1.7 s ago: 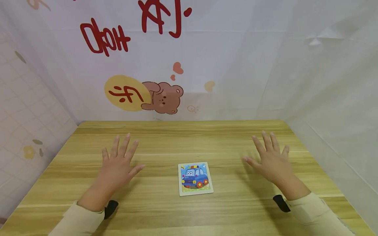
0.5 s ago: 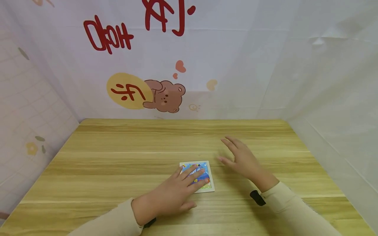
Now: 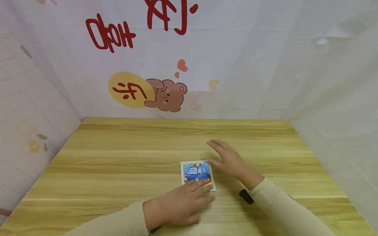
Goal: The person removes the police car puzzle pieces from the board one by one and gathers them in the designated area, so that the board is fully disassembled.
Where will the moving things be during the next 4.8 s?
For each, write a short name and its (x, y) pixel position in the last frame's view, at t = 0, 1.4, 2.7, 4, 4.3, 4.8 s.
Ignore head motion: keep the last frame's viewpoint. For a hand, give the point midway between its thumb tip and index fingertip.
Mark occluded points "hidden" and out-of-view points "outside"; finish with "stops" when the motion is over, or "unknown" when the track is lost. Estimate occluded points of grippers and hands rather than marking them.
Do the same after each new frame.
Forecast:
light blue corner puzzle piece with yellow mark: (187, 167) (187, 166) (187, 166) (193, 159) (202, 157) (215, 157)
right hand: (207, 153) (188, 167) (188, 167) (193, 158) (202, 156) (215, 156)

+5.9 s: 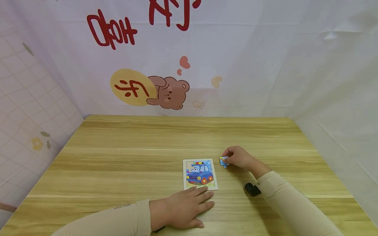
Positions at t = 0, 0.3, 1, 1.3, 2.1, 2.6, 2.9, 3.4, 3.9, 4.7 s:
right hand: (223, 162) (224, 162) (224, 163) (224, 162) (214, 154) (204, 157) (199, 161) (196, 165) stops

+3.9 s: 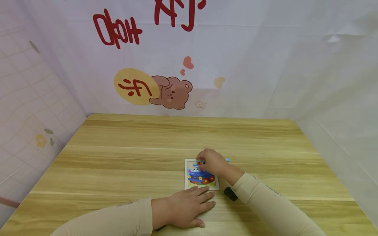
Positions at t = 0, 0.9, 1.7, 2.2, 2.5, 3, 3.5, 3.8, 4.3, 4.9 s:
puzzle piece with police siren lights: (200, 163) (199, 163) (199, 163) (201, 160) (205, 156) (217, 151) (229, 152) (234, 155) (239, 159) (241, 161)
right hand: (197, 166) (197, 167) (198, 166) (199, 161) (205, 157) (218, 151) (228, 152) (235, 154) (239, 159) (240, 162)

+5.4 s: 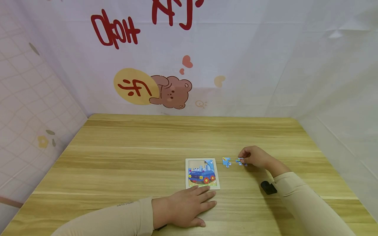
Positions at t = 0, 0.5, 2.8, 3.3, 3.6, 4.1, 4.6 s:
light blue corner puzzle piece with white cloud: (210, 163) (210, 163) (209, 163) (209, 162) (209, 162) (211, 159) (221, 151)
right hand: (241, 162) (239, 159) (208, 166) (208, 165) (209, 165) (211, 160) (221, 151)

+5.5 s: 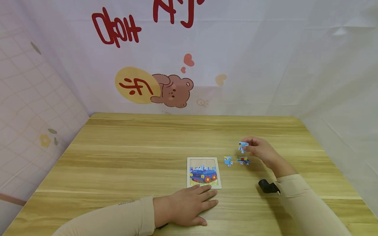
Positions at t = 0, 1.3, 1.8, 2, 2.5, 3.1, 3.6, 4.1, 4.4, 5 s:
light blue corner puzzle piece with white cloud: (243, 147) (259, 159) stops
right hand: (243, 146) (260, 159) (262, 162) (262, 162) (262, 161) (253, 151) (234, 149) (218, 153) (208, 157) (198, 164)

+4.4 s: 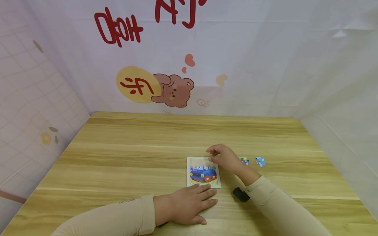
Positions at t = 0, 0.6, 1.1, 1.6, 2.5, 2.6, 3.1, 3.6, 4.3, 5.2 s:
dark blue puzzle piece with yellow headlight: (193, 172) (193, 172) (193, 172) (193, 170) (193, 169) (193, 168) (201, 162) (214, 160) (226, 167) (231, 173)
right hand: (208, 157) (198, 164) (194, 168) (192, 169) (192, 168) (193, 167) (201, 161) (214, 158) (226, 167) (230, 173)

